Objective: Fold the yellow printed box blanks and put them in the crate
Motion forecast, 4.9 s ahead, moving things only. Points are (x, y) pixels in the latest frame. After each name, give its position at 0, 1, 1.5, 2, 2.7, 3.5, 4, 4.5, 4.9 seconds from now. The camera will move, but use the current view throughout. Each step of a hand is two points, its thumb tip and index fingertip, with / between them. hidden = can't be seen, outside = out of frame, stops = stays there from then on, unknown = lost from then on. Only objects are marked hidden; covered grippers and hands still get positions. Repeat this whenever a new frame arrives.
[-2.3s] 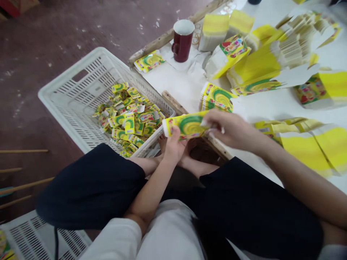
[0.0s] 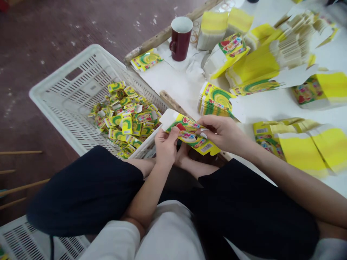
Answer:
yellow printed box blank: (189, 134) (192, 137) (186, 134) (187, 138) (132, 122) hidden hidden hidden hidden
yellow printed box blank: hidden hidden hidden hidden (213, 99) (204, 101) (151, 139) (172, 131) (183, 130)
left hand: (179, 127)/(177, 124) (196, 146)/(189, 126) (187, 140)/(179, 122) (190, 146)/(186, 128) (168, 120)/(149, 114) (180, 138)/(184, 118) (145, 133)/(172, 126) (166, 127)/(169, 122) (188, 144)/(177, 118)
right hand: (199, 132)/(196, 133) (192, 130)/(179, 124) (196, 137)/(177, 121) (197, 148)/(190, 140) (222, 107)/(226, 105) (214, 118)/(218, 112) (172, 160)/(173, 142) (180, 136)/(188, 135) (188, 142)/(179, 141)

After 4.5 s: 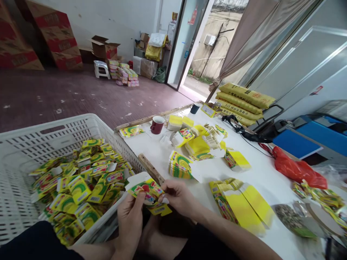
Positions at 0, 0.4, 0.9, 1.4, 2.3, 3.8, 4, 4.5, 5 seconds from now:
yellow printed box blank: (149, 193) (159, 192) (158, 194) (161, 198) (161, 197) hidden hidden hidden hidden
yellow printed box blank: hidden hidden hidden hidden hidden (144, 192) (145, 193) (131, 200) (154, 198)
left hand: (143, 189)/(146, 184) (163, 207)/(154, 180) (165, 202)/(147, 181) (167, 204)/(152, 185) (161, 208)/(157, 186) (139, 185)/(141, 176) (143, 187)/(142, 177) (126, 192)/(139, 190) (145, 191)/(147, 190)
right hand: (156, 198)/(162, 197) (162, 205)/(155, 203) (165, 191)/(154, 177) (159, 191)/(153, 185) (171, 207)/(163, 199) (168, 201)/(159, 197) (167, 201)/(161, 198) (142, 243)/(148, 217) (163, 196)/(164, 201)

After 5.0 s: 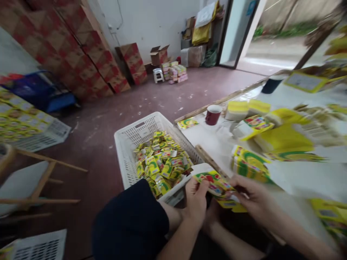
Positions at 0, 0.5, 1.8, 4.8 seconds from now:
yellow printed box blank: (216, 187) (221, 184) (223, 190) hidden
left hand: (206, 177)/(207, 177) (245, 214)/(222, 179) (231, 204)/(220, 179) unknown
right hand: (227, 188)/(228, 193) (237, 190)/(228, 175) (240, 195)/(224, 189) (220, 189)/(224, 183)

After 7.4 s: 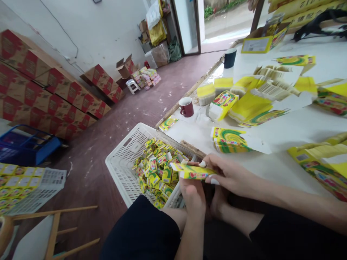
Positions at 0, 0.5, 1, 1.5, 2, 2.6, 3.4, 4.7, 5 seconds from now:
yellow printed box blank: (192, 171) (206, 178) (209, 178) (204, 171) (206, 171) hidden hidden hidden hidden
yellow printed box blank: hidden hidden hidden hidden hidden (232, 134) (192, 176) (209, 168) (217, 177)
left hand: (191, 184)/(194, 171) (222, 197)/(196, 160) (219, 188)/(200, 168) (210, 180)/(197, 163) (216, 178)/(199, 164) (199, 164)/(201, 163) (185, 175)/(196, 163) (226, 184)/(197, 161) (230, 186)/(208, 164)
right hand: (208, 177)/(207, 174) (213, 180)/(213, 185) (205, 171)/(193, 173) (216, 171)/(198, 164) (213, 177)/(201, 153) (240, 144)/(243, 136) (212, 184)/(212, 178) (214, 168)/(204, 147) (217, 178)/(211, 179)

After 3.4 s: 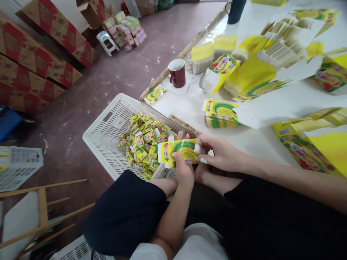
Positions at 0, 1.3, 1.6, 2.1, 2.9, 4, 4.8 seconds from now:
yellow printed box blank: (179, 152) (198, 143) (205, 152) (197, 146) (157, 137) hidden hidden
yellow printed box blank: hidden hidden hidden hidden (223, 111) (179, 154) (185, 146)
left hand: (172, 151)/(184, 138) (213, 158)/(186, 137) (216, 160)/(198, 140) (205, 153)/(189, 138) (156, 141)/(162, 133) (177, 153)/(189, 136) (179, 150)/(186, 143)
right hand: (199, 158)/(200, 153) (204, 144)/(196, 120) (206, 153)/(199, 154) (207, 147)/(187, 138) (223, 119)/(227, 109) (199, 161)/(200, 150) (204, 150)/(198, 149)

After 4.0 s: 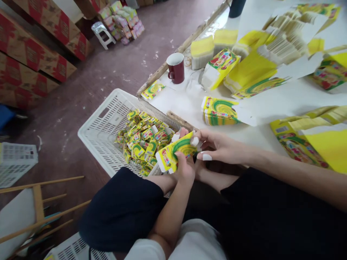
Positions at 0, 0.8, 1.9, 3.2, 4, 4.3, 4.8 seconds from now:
yellow printed box blank: (177, 152) (182, 143) (198, 148) hidden hidden hidden hidden
yellow printed box blank: hidden hidden hidden (222, 106) (179, 145) (187, 144) (194, 146)
left hand: (174, 150)/(187, 133) (176, 147)/(183, 141) (212, 157)/(194, 138) (172, 134)/(170, 131) (175, 149)/(182, 134) (179, 142)/(172, 132) (209, 155)/(191, 140)
right hand: (197, 159)/(197, 147) (202, 147)/(196, 146) unknown

